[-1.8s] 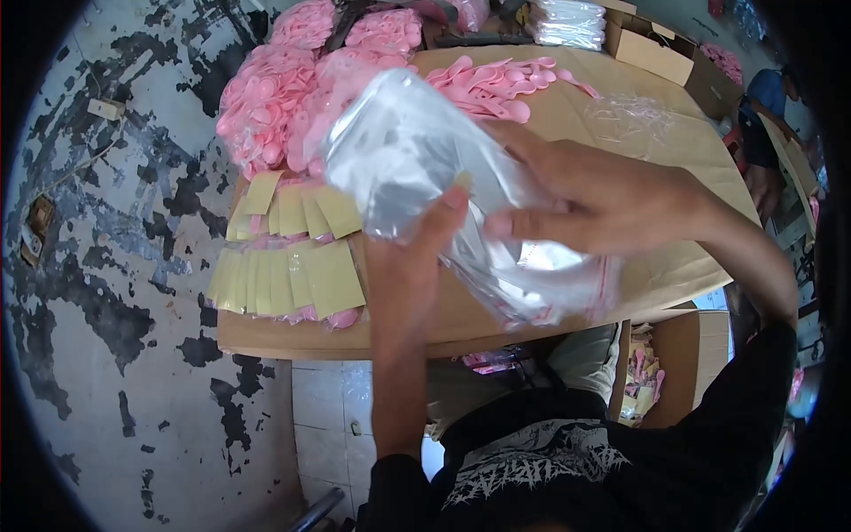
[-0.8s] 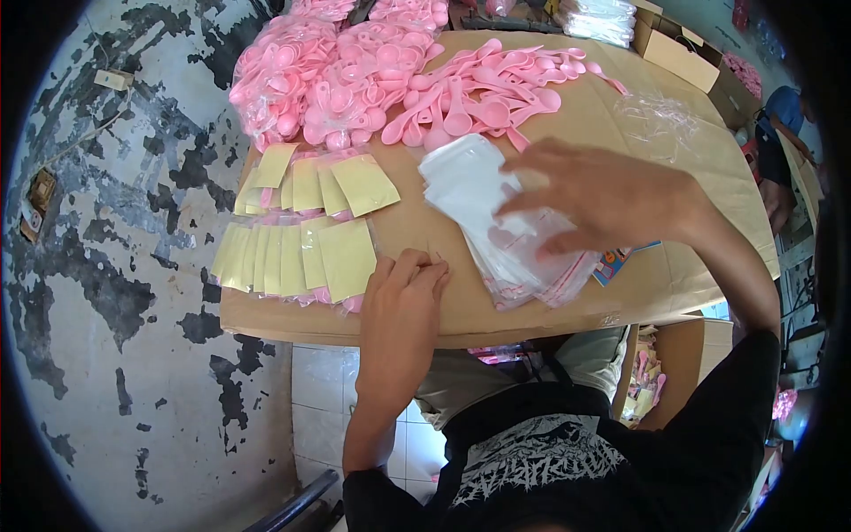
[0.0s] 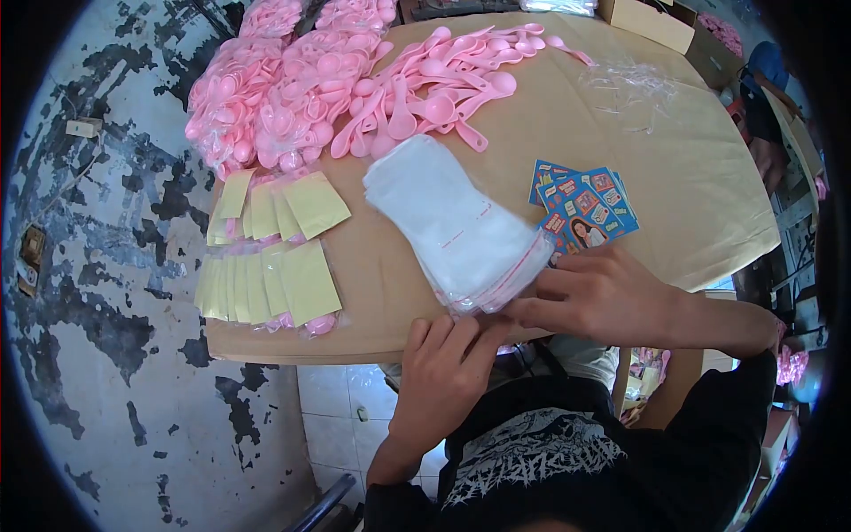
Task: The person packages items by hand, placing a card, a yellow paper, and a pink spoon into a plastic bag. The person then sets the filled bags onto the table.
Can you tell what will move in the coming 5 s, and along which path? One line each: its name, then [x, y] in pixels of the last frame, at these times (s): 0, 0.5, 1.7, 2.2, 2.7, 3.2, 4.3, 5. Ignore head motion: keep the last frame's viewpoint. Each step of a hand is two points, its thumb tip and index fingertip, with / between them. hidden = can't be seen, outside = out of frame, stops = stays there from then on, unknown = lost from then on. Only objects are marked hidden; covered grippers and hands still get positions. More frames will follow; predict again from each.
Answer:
stack of clear plastic bags: [455, 226] [458, 226] [441, 211] [411, 168] stops
clear plastic bag: hidden hidden [446, 215] [458, 212] [461, 211] [388, 232] [459, 262] [395, 250]
blue printed card with yellow back: [589, 213] [589, 213] [589, 213] [589, 213] [590, 237] [532, 143] [484, 254] [366, 267]
left hand: [489, 343]/[494, 334] [492, 343]/[495, 317] [489, 312]/[469, 256] [485, 300]/[464, 249] [413, 217]/[423, 172] [374, 216]/[387, 193] [452, 238]/[465, 195] [433, 265]/[374, 192]
right hand: [549, 319]/[532, 307] [552, 310]/[538, 302] [473, 192]/[496, 182] [477, 178]/[488, 172] [554, 225]/[539, 201] [535, 142]/[529, 139] [515, 255]/[474, 234] [476, 206]/[463, 203]

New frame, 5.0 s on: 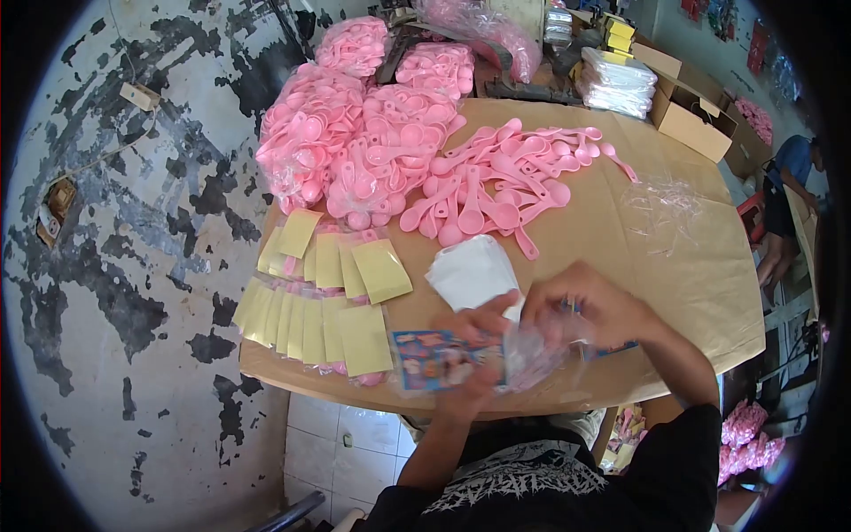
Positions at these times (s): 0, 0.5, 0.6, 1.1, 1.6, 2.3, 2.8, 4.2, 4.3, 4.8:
clear plastic bag: [476, 356] [435, 313] [447, 312] [450, 316] [514, 328] [602, 347] [592, 336] [609, 341] stops
blue printed card with yellow back: [448, 360] [422, 332] [431, 331] [429, 330] [471, 331] [590, 368] [565, 367] [577, 380] stops
pink plastic spoon: [520, 235] [520, 235] [525, 230] [587, 229] [534, 334] [609, 329] [593, 332] [611, 343] [610, 345] [612, 351]
thin adhesive backing strip: hidden hidden hidden hidden hidden hidden hidden hidden [608, 280] [649, 282]
left hand: [503, 374]/[474, 317] [467, 320]/[424, 277] [477, 322]/[436, 276] [477, 326]/[434, 276] [519, 342]/[477, 278] [591, 351]/[600, 323] [571, 307]/[571, 272] [600, 313]/[596, 272] [601, 310]/[594, 276] [595, 321]/[596, 281]
right hand: [536, 337]/[525, 328] [559, 243]/[553, 222] [554, 255]/[542, 233] [624, 248]/[613, 228] [575, 341]/[568, 306] [633, 267]/[627, 227] [610, 287]/[613, 263] [617, 289]/[619, 268] [616, 289]/[619, 270] [654, 261]/[661, 252]

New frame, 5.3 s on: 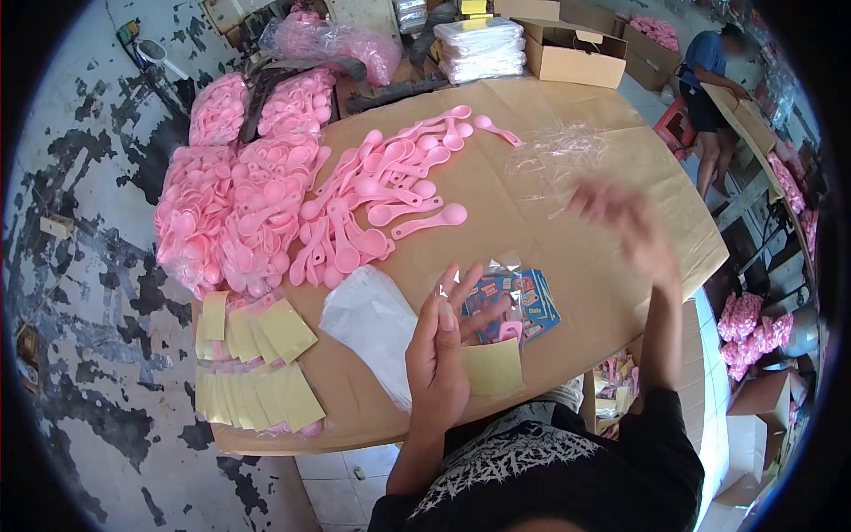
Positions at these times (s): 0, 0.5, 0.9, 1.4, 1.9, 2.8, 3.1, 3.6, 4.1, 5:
clear plastic bag: [489, 343] [484, 357] [506, 354] [511, 357] [476, 349] [192, 344] [197, 335] [201, 332] [189, 321] [219, 328]
blue printed card with yellow back: [492, 368] [485, 372] [506, 362] [512, 368] [479, 359] [193, 344] [197, 335] [201, 333] [191, 320] [220, 324]
pink plastic spoon: [509, 332] [492, 323] [508, 314] [512, 314] hidden hidden hidden hidden hidden hidden
left hand: [441, 310]/[445, 263] [457, 312]/[471, 283] [483, 330]/[501, 307] [489, 333]/[478, 340] [475, 345]/[448, 342] [185, 327]/[165, 297] [189, 312]/[177, 283] [183, 315]/[180, 289] [179, 349]/[163, 313] [229, 346]/[209, 333]
right hand: [592, 209]/[576, 193] [509, 325]/[492, 309] [526, 312]/[511, 303] [549, 310]/[528, 322] [512, 328]/[490, 288] [483, 317]/[467, 312] [484, 312]/[473, 308] [492, 309]/[478, 306] [500, 304]/[487, 300] [510, 304]/[496, 298]

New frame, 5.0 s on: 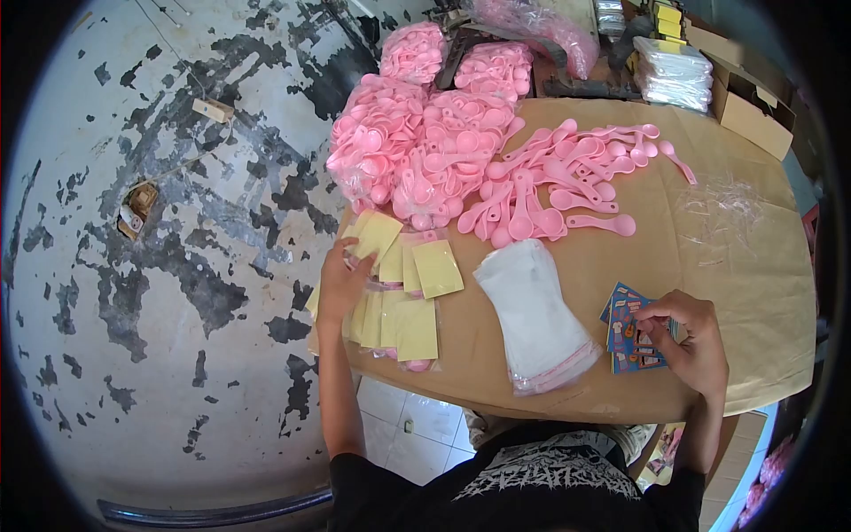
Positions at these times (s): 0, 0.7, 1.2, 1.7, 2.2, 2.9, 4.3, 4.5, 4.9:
clear plastic bag: hidden [537, 308] [562, 301] [531, 322] [513, 322] [496, 324] [471, 331] [475, 331] [475, 316]
blue printed card with yellow back: [638, 335] [638, 335] [638, 335] [642, 337] [651, 314] [596, 347] [440, 335] [441, 334] [447, 321]
pink plastic spoon: [604, 222] [604, 222] [604, 222] [604, 222] [604, 222] [604, 222] [604, 222] [589, 229] [649, 265]
left hand: [374, 262]/[358, 245] [526, 377]/[540, 354] [528, 374]/[535, 358] [525, 323]/[556, 299] [565, 327]/[565, 298] [547, 320]/[543, 289] [486, 333]/[463, 298] [488, 334]/[463, 292] [466, 318]/[459, 276]
right hand: [649, 324]/[642, 313] [565, 324]/[579, 308] [589, 290]/[591, 285] [639, 334]/[648, 290] [662, 311]/[668, 295] [604, 356]/[597, 341] [587, 241]/[585, 229] [592, 233]/[587, 216] [677, 256]/[666, 254]

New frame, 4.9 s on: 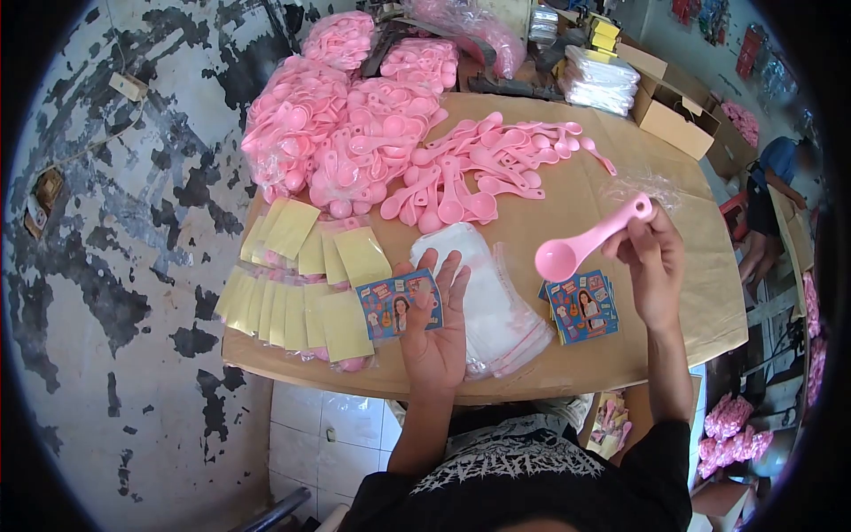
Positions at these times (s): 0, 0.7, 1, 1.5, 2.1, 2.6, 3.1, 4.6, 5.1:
clear plastic bag: [425, 298] [548, 288] [540, 294] [569, 323] [576, 336] [566, 341] [558, 323] stops
blue printed card with yellow back: [399, 305] [530, 298] [535, 318] [556, 347] [566, 360] [562, 362] [553, 344] [553, 334] [555, 336]
pink plastic spoon: [592, 239] [529, 289] [533, 288] [556, 318] [566, 334] [561, 331] [551, 315] [539, 300] [553, 301]
thin adhesive backing strip: hidden hidden hidden hidden [572, 276] [690, 271] [649, 220] hidden hidden
left hand: [418, 301]/[402, 257] [474, 323]/[448, 255] [556, 335]/[554, 303] [543, 299]/[554, 281] [559, 311]/[559, 271] [540, 306]/[547, 267] [531, 287]/[535, 246] [543, 283]/[553, 266] [537, 297]/[556, 298]
right hand: [630, 225]/[618, 224] [599, 277]/[609, 267] [604, 277]/[612, 246] [589, 269]/[589, 259] [587, 287]/[586, 272] [692, 232]/[684, 231] [658, 214]/[653, 202] [577, 291]/[568, 282] [598, 302]/[589, 305]

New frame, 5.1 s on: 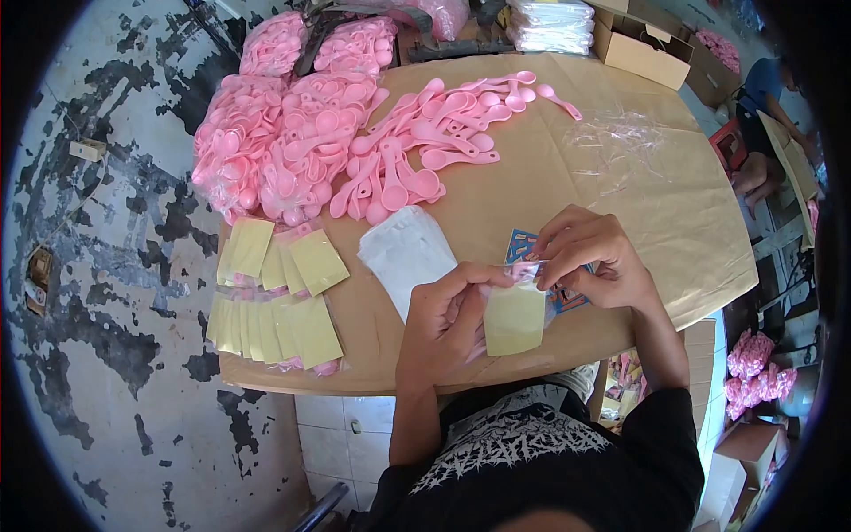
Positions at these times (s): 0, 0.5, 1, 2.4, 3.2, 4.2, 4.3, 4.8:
clear plastic bag: [513, 310] [502, 295] [432, 336] [262, 258] stops
blue printed card with yellow back: [513, 321] [503, 306] [436, 335] [263, 255] stops
pink plastic spoon: [521, 273] [504, 260] hidden hidden hidden hidden hidden hidden
clear plastic bag: hidden hidden hidden [430, 283] [451, 346] [360, 301] [363, 306] [410, 316]
blue printed card with yellow back: [558, 290] [558, 290] [558, 290] [558, 290] hidden [506, 242] [484, 272] [471, 305]
left hand: [480, 282]/[504, 280] [507, 306]/[480, 272] [406, 347]/[392, 315] [406, 366]/[409, 329] [445, 341]/[455, 287] [380, 303]/[370, 277] [382, 299]/[370, 274] [436, 309]/[424, 274]
right hand: [559, 276]/[545, 283] [524, 300]/[519, 269] [488, 302]/[480, 289] [443, 260]/[459, 253] [485, 306]/[465, 292] [519, 244]/[514, 241] [498, 274]/[489, 272] [482, 303]/[478, 295]

